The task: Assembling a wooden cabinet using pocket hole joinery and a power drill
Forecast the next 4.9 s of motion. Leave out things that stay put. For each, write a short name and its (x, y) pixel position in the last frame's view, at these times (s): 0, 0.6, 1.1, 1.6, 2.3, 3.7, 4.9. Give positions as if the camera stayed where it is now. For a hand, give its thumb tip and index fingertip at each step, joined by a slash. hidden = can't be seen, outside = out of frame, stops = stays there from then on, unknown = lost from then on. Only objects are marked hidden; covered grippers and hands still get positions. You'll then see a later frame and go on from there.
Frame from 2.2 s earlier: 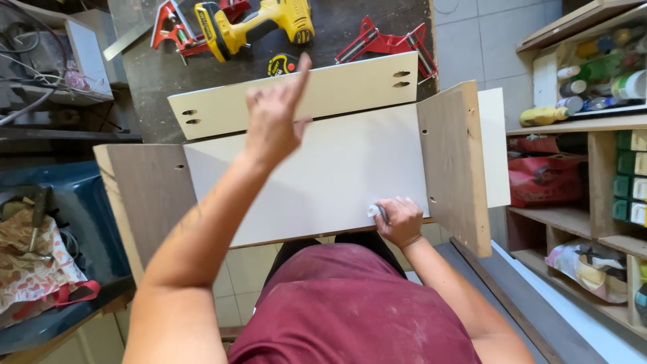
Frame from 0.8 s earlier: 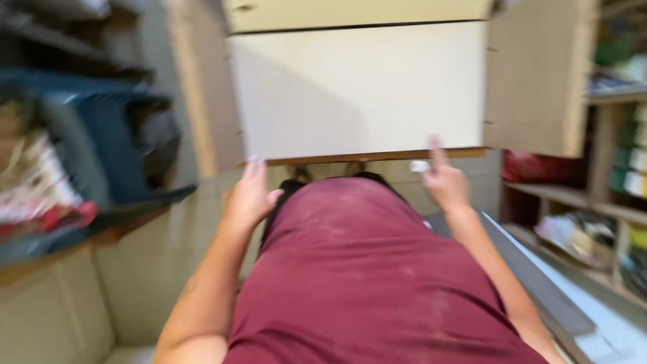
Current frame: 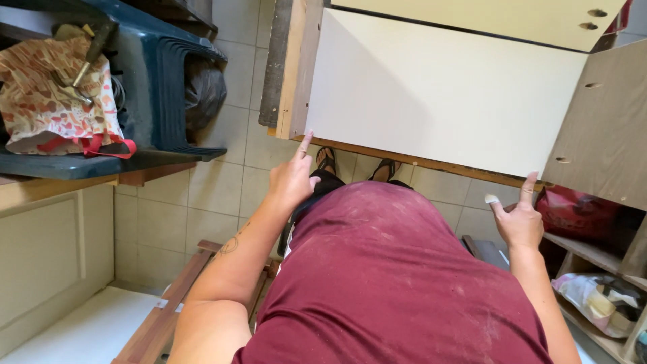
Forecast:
narrow white board with pocket holes: (470, 17) (470, 17) (470, 17) (470, 17) (470, 17) (455, 4) outside
left hand: (321, 182)/(309, 170) (312, 180)/(301, 162) (313, 181)/(308, 159) (307, 188)/(303, 164) (313, 188)/(306, 166) (332, 188)/(319, 176) (322, 189)/(314, 174)
right hand: (489, 197)/(536, 171) (481, 197)/(536, 173) (478, 198)/(529, 175) (485, 200)/(525, 179) (485, 200)/(534, 175) (487, 2)/outside outside/(627, 3)

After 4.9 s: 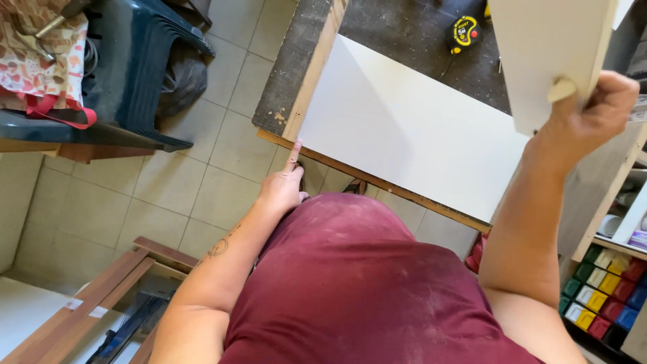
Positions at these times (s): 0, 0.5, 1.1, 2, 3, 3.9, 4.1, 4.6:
narrow white board with pocket holes: (554, 49) (355, 166) (317, 192) (378, 204) (413, 201) (377, 192) (373, 189) (372, 189)
left hand: (306, 196)/(300, 181) (294, 190)/(283, 186) (258, 201)/(270, 179) (288, 191)/(280, 172) (301, 157)/(298, 157) (302, 147)/(295, 146) (302, 144)/(295, 144) (298, 142)/(292, 142)
right hand: (566, 66)/(585, 90) (464, 174)/(489, 173) (389, 212)/(399, 210) (414, 209)/(425, 210) (434, 201)/(441, 199) (429, 196)/(441, 191) (427, 196)/(441, 190) (425, 192)/(436, 184)

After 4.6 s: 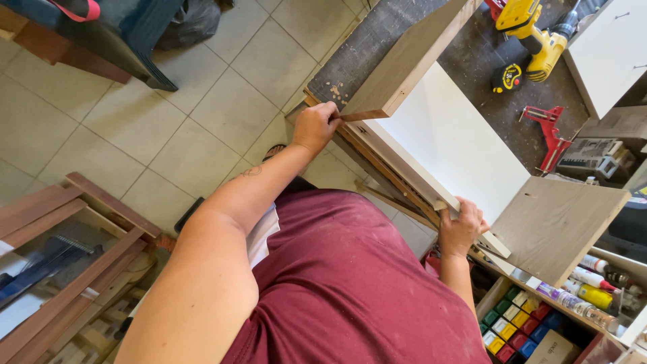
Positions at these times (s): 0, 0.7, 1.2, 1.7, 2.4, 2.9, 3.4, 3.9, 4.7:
narrow white board with pocket holes: (421, 184) (424, 179) (441, 195) (431, 190) (435, 196) (440, 183) (423, 173) (418, 173) (422, 178)
left hand: (340, 120)/(335, 118) (367, 154)/(384, 144) (374, 139)/(382, 129) (372, 141)/(382, 131) (377, 155)/(405, 138) (330, 135)/(334, 125) (339, 123)/(340, 109) (344, 111)/(343, 112) (345, 114)/(345, 113)
right hand: (440, 203)/(453, 198) (430, 198)/(446, 192) (455, 214)/(478, 209) (457, 216)/(465, 210) (439, 206)/(450, 201) (414, 188)/(436, 167) (396, 157)/(402, 143) (397, 157)/(403, 142) (392, 155)/(398, 141)

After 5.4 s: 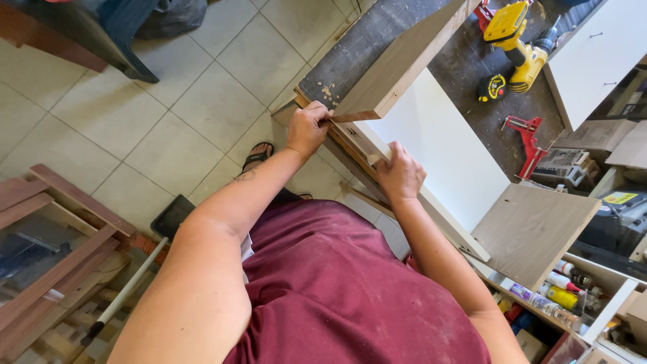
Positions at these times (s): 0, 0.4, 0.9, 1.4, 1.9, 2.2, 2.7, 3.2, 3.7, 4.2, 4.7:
narrow white board with pocket holes: (412, 189) (414, 188) (414, 185) (409, 177) (410, 178) (411, 180) (412, 179) (412, 180) (413, 181) (414, 181) (418, 183)
left hand: (338, 119)/(332, 121) (338, 117)/(333, 121) (336, 122)/(334, 116) (340, 121)/(334, 116) (340, 120)/(338, 108) (340, 123)/(339, 113) (377, 70)/(385, 61) (342, 99)/(356, 85) (323, 121)/(338, 105) (324, 129)/(338, 107) (324, 132)/(334, 107)

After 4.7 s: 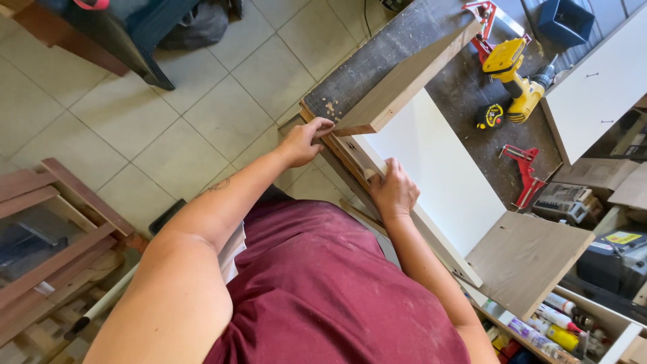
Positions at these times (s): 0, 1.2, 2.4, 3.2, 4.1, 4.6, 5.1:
narrow white board with pocket holes: (409, 204) (406, 205) (412, 211) (428, 223) (420, 214) (414, 208) (411, 206)
left hand: (321, 148)/(332, 125) (326, 145)/(332, 126) (327, 148)/(333, 125) (343, 149)/(338, 133) (328, 155)/(332, 124) stops

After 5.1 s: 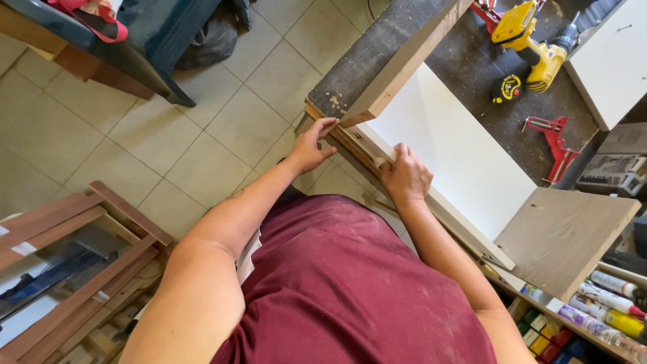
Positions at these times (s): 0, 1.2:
left hand: (336, 151)/(337, 119) (309, 88)/(311, 74)
right hand: (387, 166)/(396, 154) (470, 131)/(487, 123)

